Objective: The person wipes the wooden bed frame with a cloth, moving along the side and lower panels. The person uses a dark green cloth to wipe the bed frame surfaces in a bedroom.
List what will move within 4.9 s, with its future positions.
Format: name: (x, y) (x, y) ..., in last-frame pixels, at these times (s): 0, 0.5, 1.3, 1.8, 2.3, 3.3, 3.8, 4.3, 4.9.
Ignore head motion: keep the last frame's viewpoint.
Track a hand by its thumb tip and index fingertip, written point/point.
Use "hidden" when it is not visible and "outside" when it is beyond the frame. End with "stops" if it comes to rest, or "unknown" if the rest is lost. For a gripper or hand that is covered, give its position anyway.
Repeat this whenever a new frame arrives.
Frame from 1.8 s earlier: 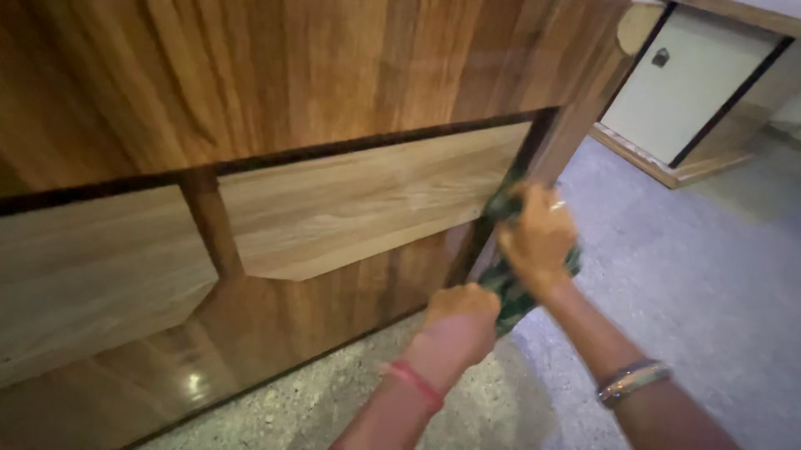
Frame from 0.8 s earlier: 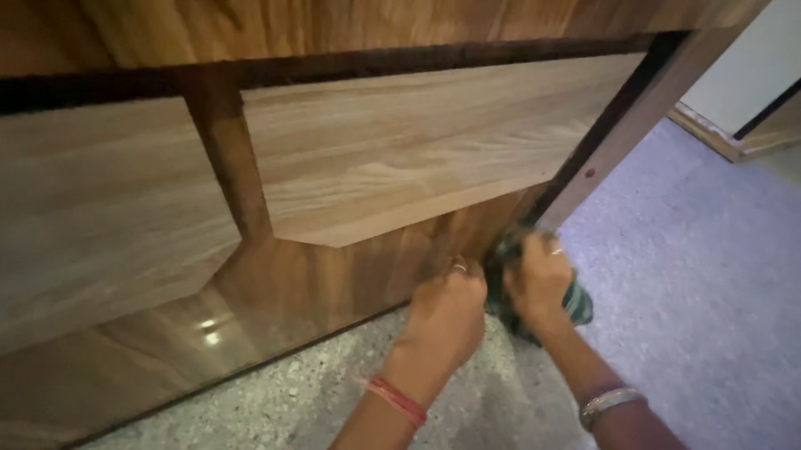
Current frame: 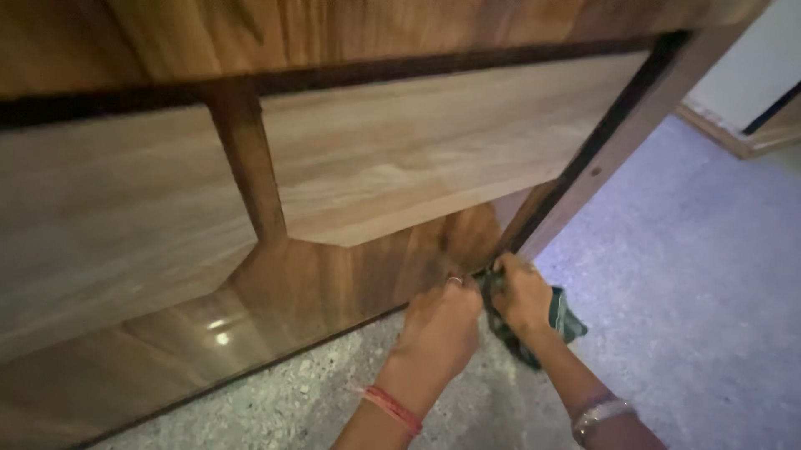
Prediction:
dark green striped cloth: (532, 319) (556, 97) (373, 105) (562, 122) (502, 130) (325, 134) (233, 140) (236, 134) (258, 187)
left hand: (460, 312)/(467, 299) (517, 168)/(527, 94) (394, 279)/(388, 252) (305, 307)/(304, 283) (374, 274)/(362, 260) (302, 294)/(294, 274) (265, 314)/(268, 290) (265, 283)/(264, 267) (330, 289)/(288, 239)
right hand: (498, 283)/(501, 263) (550, 32)/(602, 28) (392, 159)/(401, 78) (458, 123)/(483, 38) (465, 126)/(477, 50) (366, 97)/(377, 48) (236, 67)/(276, 53) (266, 67)/(302, 52) (202, 69)/(251, 56)

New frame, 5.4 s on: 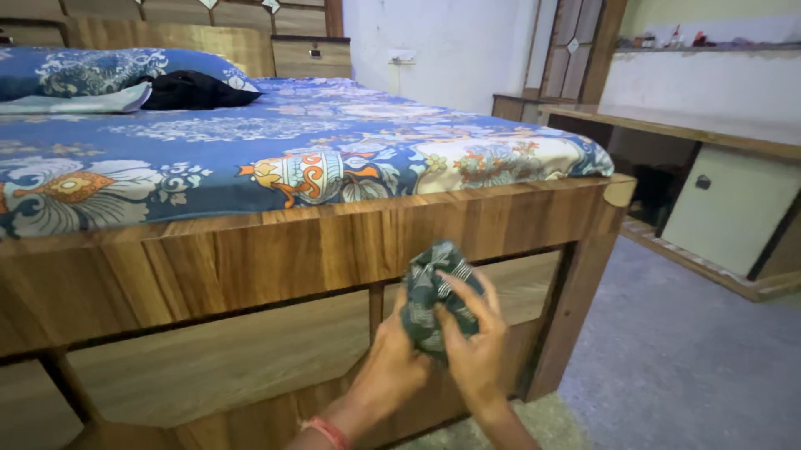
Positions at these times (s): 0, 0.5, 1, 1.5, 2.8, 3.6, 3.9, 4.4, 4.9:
dark green striped cloth: (438, 297) (441, 289) (444, 289) (460, 294) (489, 325) (479, 346) (419, 367) (406, 379) (425, 388)
left hand: (419, 339)/(432, 299) (391, 336)/(405, 312) (394, 329)/(399, 280) (402, 331)/(410, 284) (410, 354)/(422, 319) (381, 418)/(389, 376) (375, 448)/(379, 402) (376, 443)/(375, 404) (392, 435)/(390, 396)
right hand: (436, 306)/(442, 274) (443, 310)/(440, 274) (436, 308)/(425, 282) (452, 318)/(457, 293) (484, 334)/(499, 317) (483, 355)/(501, 345) (422, 388)/(439, 363) (394, 403)/(415, 377) (411, 410)/(436, 387)

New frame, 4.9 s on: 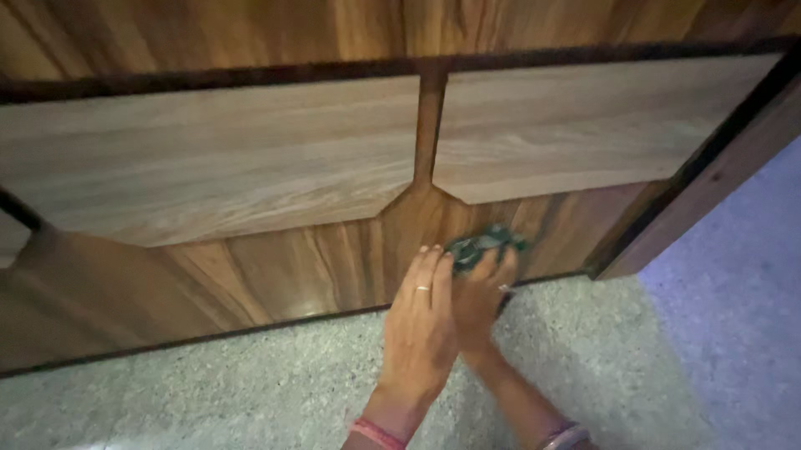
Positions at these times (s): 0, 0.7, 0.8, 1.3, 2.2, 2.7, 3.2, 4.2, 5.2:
dark green striped cloth: (483, 250) (572, 256) (571, 267) (584, 268) (418, 142) (420, 175) (402, 210) (406, 259) (412, 304)
left hand: (438, 299)/(442, 253) (420, 315)/(430, 272) (412, 313)/(420, 271) (416, 301)/(428, 258) (378, 207)/(356, 130) (253, 38)/outside (281, 165)/(214, 73) (315, 219)/(302, 174) (301, 296)/(297, 271)
right hand: (461, 271)/(497, 251) (548, 268)/(582, 256) (552, 273)/(586, 269) (561, 262)/(601, 266) (403, 159)/(455, 97) (437, 162)/(448, 132) (423, 205)/(434, 178) (408, 256)/(414, 233) (380, 331)/(367, 317)

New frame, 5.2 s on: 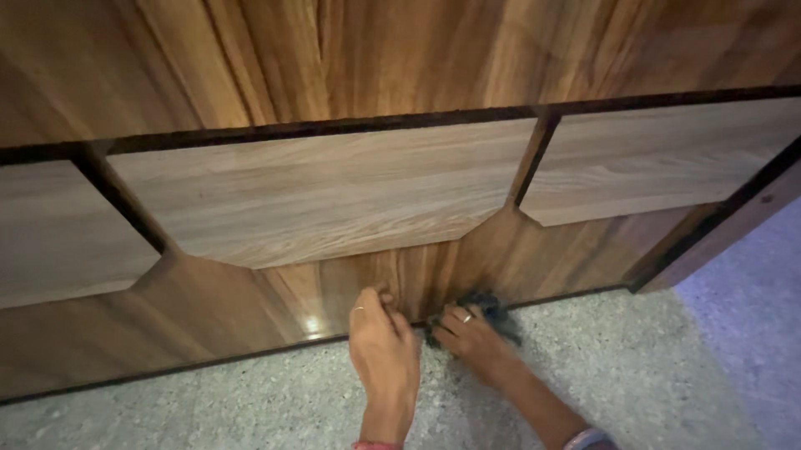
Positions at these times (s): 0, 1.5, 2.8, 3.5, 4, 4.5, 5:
dark green striped cloth: (478, 316) (331, 178) (413, 151) (482, 165) (345, 225) (240, 239) (344, 298)
left hand: (386, 310)/(383, 286) (202, 231)/(130, 206) (63, 267)/outside outside outside outside outside
right hand: (446, 343)/(434, 328) (270, 220)/(273, 163) (386, 175)/(389, 121) (449, 175)/(473, 114) (294, 289)/(255, 260) (174, 301)/(145, 241) (318, 340)/(281, 315)

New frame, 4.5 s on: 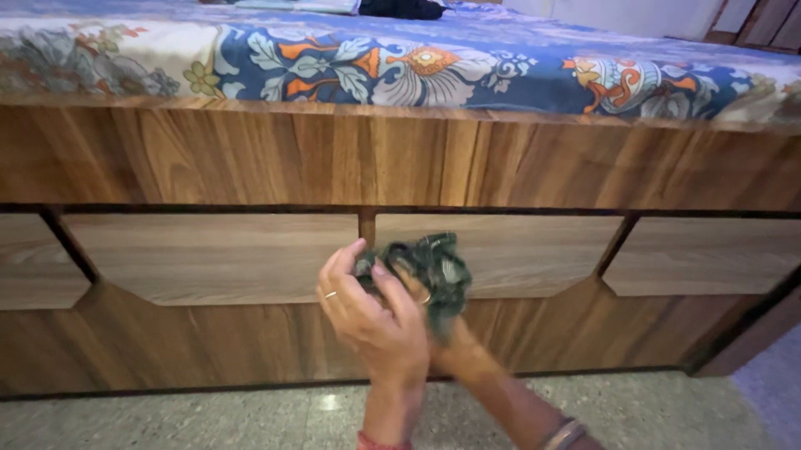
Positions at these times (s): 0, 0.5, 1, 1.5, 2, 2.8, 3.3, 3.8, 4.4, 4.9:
dark green striped cloth: (425, 273) (451, 332) (518, 314) (472, 360) (501, 352) (479, 335) (437, 347) (337, 269) (362, 304) (357, 317)
left hand: (375, 266)/(357, 242) (349, 275)/(330, 251) (381, 280)/(367, 257) (367, 287)/(353, 267) (370, 290)/(358, 270) (344, 292)/(329, 271) (317, 293)/(300, 272) (279, 288)/(256, 265) (231, 293)/(201, 264) (254, 292)/(230, 261)
right hand: (382, 306)/(376, 269) (431, 362)/(404, 341) (490, 335)/(472, 328) (463, 364)/(445, 346) (486, 373)/(466, 364) (450, 365)/(434, 355) (388, 366)/(381, 354) (355, 267)/(344, 243) (354, 247)/(342, 232) (359, 288)/(344, 276)

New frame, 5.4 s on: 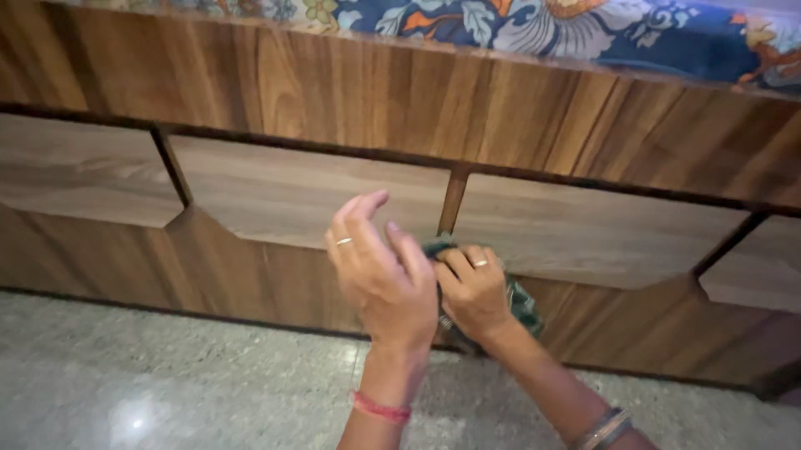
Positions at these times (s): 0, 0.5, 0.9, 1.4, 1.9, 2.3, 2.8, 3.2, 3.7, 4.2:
dark green striped cloth: (482, 290) (445, 239) (412, 223) (399, 182) (390, 189) (351, 172) (353, 174) (427, 238) (405, 270) (382, 186)
left hand: (395, 225)/(384, 192) (403, 243)/(400, 246) (392, 233)/(426, 212) (302, 187)/(294, 170) (271, 170)/(265, 153) (222, 163)/(213, 151) (238, 149)/(233, 143) (274, 145)/(266, 135) (275, 155)/(269, 139) (260, 203)/(258, 193)
right hand: (440, 289)/(440, 276) (461, 231)/(458, 211) (421, 262)/(415, 203) (347, 195)/(323, 166) (350, 196)/(330, 164) (351, 199)/(324, 161) (350, 208)/(322, 183) (377, 262)/(361, 244) (367, 288)/(359, 274) (356, 207)/(349, 194)

